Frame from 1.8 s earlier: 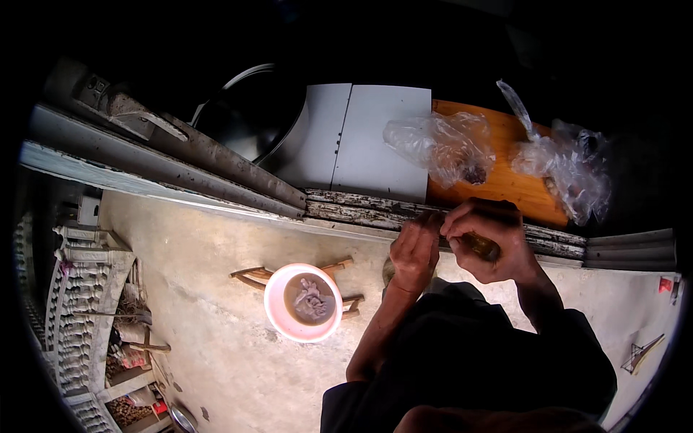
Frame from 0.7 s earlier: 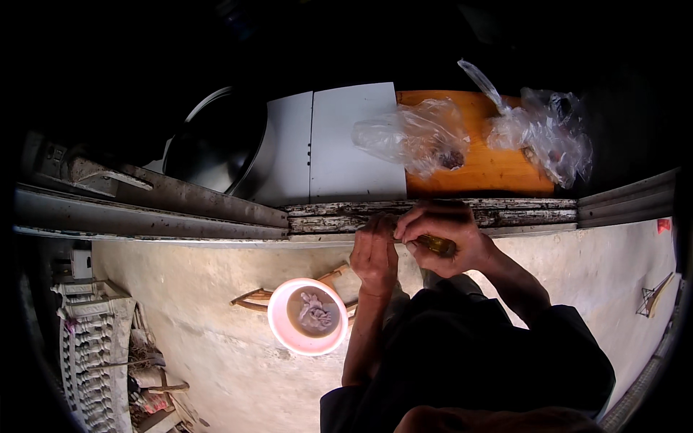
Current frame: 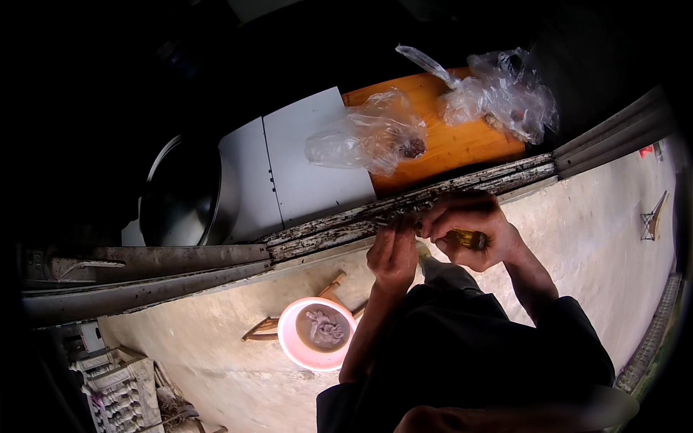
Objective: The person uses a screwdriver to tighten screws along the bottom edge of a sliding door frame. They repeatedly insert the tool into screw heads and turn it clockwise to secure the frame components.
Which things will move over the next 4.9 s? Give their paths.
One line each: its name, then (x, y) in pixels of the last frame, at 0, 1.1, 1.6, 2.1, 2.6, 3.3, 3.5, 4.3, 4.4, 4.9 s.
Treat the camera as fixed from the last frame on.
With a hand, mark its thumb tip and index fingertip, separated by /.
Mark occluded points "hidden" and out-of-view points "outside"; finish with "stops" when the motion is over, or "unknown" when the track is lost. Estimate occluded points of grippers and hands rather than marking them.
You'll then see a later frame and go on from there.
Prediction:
yellow-handled screwdriver: (450, 236) (555, 218) (517, 248) (550, 202) (569, 192) (586, 189) (591, 190) (597, 189) (597, 189) (592, 193)
left hand: (410, 220)/(414, 211) (512, 202)/(519, 194) (479, 230)/(487, 215) (347, 241)/(344, 235) (483, 213)/(474, 197) (483, 211)/(472, 196) (460, 208)/(454, 201) (433, 216)/(425, 204) (470, 209)/(464, 195) (430, 217)/(429, 206)
right hand: (446, 240)/(442, 235) (545, 221)/(544, 213) (517, 248)/(518, 242) (566, 215)/(565, 207) (583, 205)/(584, 196) (597, 201)/(598, 195) (602, 203)/(602, 198) (607, 204)/(607, 198) (608, 204)/(607, 198) (601, 207)/(602, 200)

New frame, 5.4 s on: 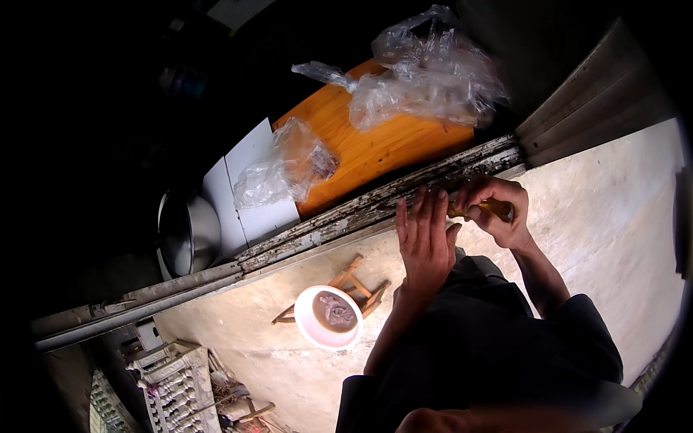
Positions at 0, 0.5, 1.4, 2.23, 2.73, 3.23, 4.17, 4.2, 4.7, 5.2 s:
yellow-handled screwdriver: (460, 210) (482, 209) (462, 209) (455, 210) (451, 214) (474, 204) (498, 219) (469, 222) (531, 209) (543, 215)
left hand: (454, 219)/(441, 194) (447, 213)/(441, 194) (440, 210)/(430, 204) (433, 211)/(424, 208) (431, 214)/(421, 207) (444, 208)/(436, 204) (473, 210)/(465, 201) (459, 210)/(450, 202) (508, 202)/(502, 193) (522, 208)/(516, 182)
right hand: (473, 211)/(472, 210) (468, 221)/(463, 218) (451, 216)/(448, 214) (446, 222)/(441, 220) (444, 223)/(440, 220) (459, 217)/(453, 217) (481, 229)/(475, 224) (465, 229)/(458, 223) (513, 218)/(507, 205) (533, 223)/(528, 213)

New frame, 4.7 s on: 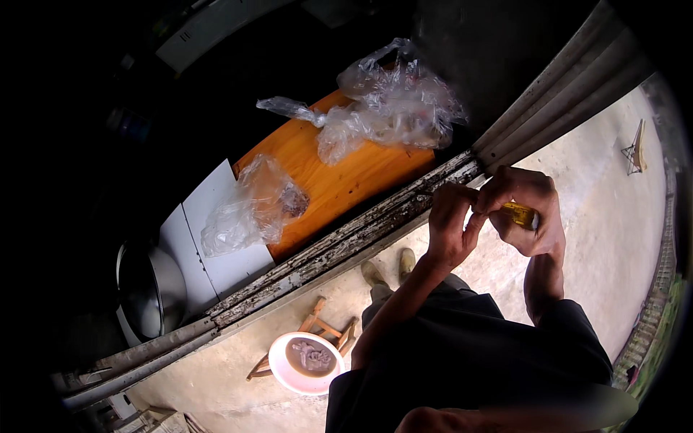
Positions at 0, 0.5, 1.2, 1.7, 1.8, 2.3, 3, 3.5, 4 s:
yellow-handled screwdriver: (507, 208) (516, 211) (522, 206) (515, 188) (513, 188) (508, 194) (522, 184) (501, 192) (512, 192)
left hand: (482, 208)/(475, 201) (495, 211)/(486, 190) (423, 193)/(422, 182) (419, 194)/(418, 184) (419, 193)/(417, 182) (425, 198)/(429, 190) (404, 213)/(401, 212) (424, 210)/(423, 206) (407, 215)/(405, 216)
right hand: (495, 218)/(489, 208) (511, 219)/(506, 211) (518, 205)/(519, 201) (529, 176)/(522, 183) (531, 174)/(522, 182) (533, 170)/(519, 183) (546, 158)/(531, 175) (527, 168)/(516, 181) (534, 169)/(523, 181)

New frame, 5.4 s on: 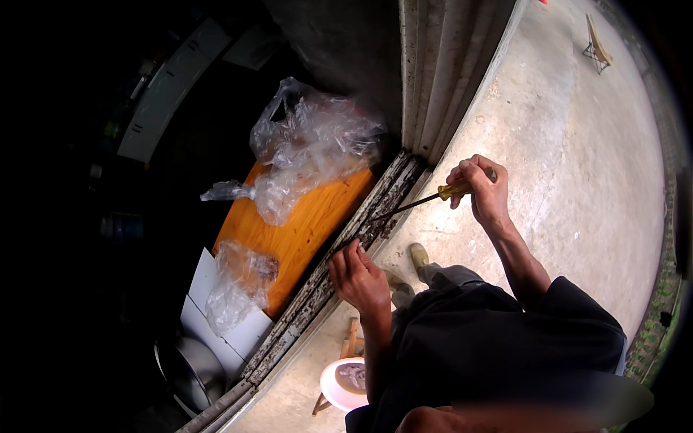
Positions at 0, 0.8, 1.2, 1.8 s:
yellow-handled screwdriver: (446, 192) (468, 194) (465, 181) (468, 181)
right hand: (467, 160)/(461, 174) (486, 177)/(486, 188) (477, 176)/(483, 182) (478, 171)/(485, 181)

